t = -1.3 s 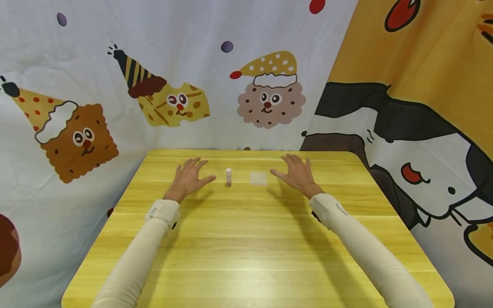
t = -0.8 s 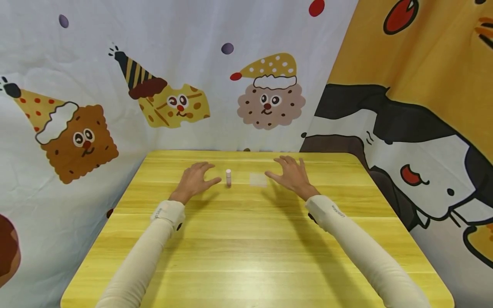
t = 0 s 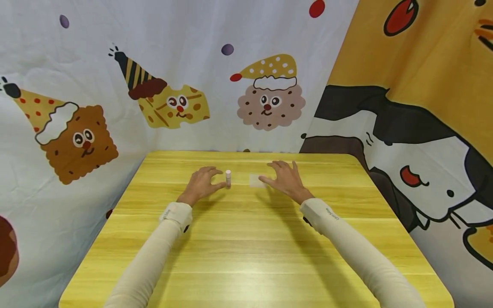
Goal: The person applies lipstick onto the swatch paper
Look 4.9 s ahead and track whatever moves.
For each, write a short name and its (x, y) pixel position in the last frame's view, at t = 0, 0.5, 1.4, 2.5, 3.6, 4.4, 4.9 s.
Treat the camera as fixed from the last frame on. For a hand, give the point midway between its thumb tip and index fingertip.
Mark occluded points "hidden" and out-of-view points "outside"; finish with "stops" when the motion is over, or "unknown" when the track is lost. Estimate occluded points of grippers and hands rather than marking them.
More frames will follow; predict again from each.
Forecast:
pink lipstick tube: (229, 182) (229, 182) (228, 181) (230, 172) (237, 173) (239, 174) (241, 174)
pink lipstick cap with applicator wand: (228, 174) (228, 174) (228, 173) (235, 166) (245, 169) stops
left hand: (225, 180) (229, 181) (230, 181) (233, 174) (241, 174) stops
right hand: (265, 171) (263, 173) (261, 175) (256, 171) (247, 169) stops

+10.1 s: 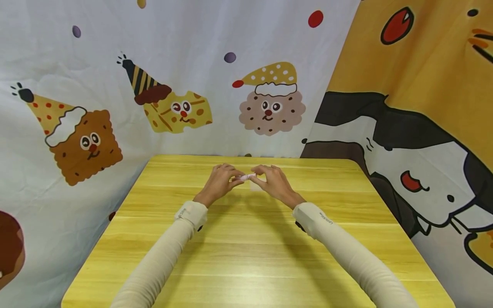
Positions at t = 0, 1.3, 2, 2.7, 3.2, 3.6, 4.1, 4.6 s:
pink lipstick tube: (243, 178) (243, 178) (239, 180) (236, 180) (235, 180) (232, 180) (228, 180) (222, 181)
pink lipstick cap with applicator wand: (252, 175) (251, 176) (253, 177) (254, 176) (255, 177) (258, 177) (263, 178) (268, 178)
left hand: (245, 180) (244, 181) (240, 181) (237, 181) (235, 181) (233, 182) (230, 182) (223, 184)
right hand: (252, 176) (250, 178) (252, 178) (254, 178) (255, 178) (257, 178) (263, 179) (268, 180)

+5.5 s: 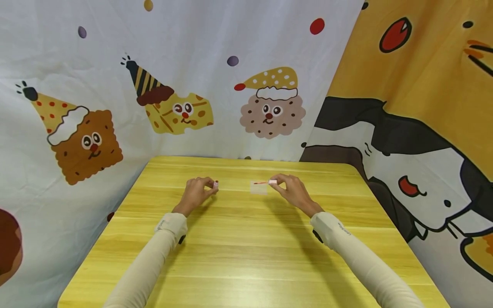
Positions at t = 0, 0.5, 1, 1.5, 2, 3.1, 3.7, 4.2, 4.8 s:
left hand: (217, 188) (215, 190) (214, 191) (213, 191) (215, 188) (246, 180) (252, 185) (254, 187) (254, 190)

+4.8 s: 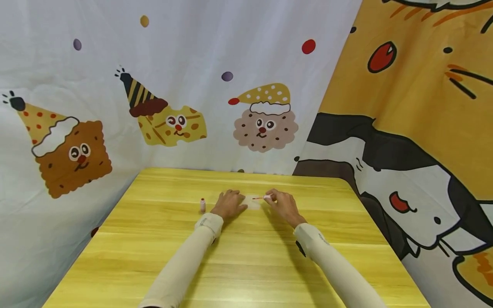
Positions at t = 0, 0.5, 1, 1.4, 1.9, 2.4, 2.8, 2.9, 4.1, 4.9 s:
right hand: (266, 198) (262, 196) (261, 195) (261, 196) (261, 199) (260, 203) (261, 205) (260, 204) (260, 200) (260, 205)

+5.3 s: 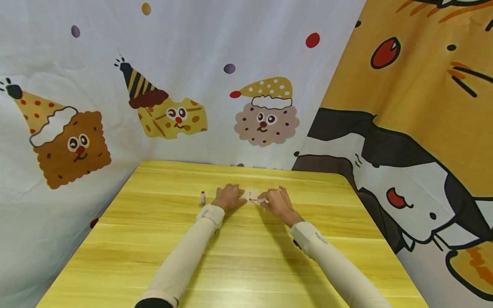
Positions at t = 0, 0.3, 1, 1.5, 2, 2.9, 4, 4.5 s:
pink lipstick cap with applicator wand: (262, 201) (261, 194) (260, 193) (260, 197) (260, 201) (268, 192) (267, 191) (259, 190)
left hand: (247, 196) (247, 196) (246, 197) (246, 197) (246, 197) (246, 196) (240, 186) (219, 184)
right hand: (260, 202) (260, 194) (259, 192) (259, 197) (258, 201) (268, 194) (266, 191) (259, 190)

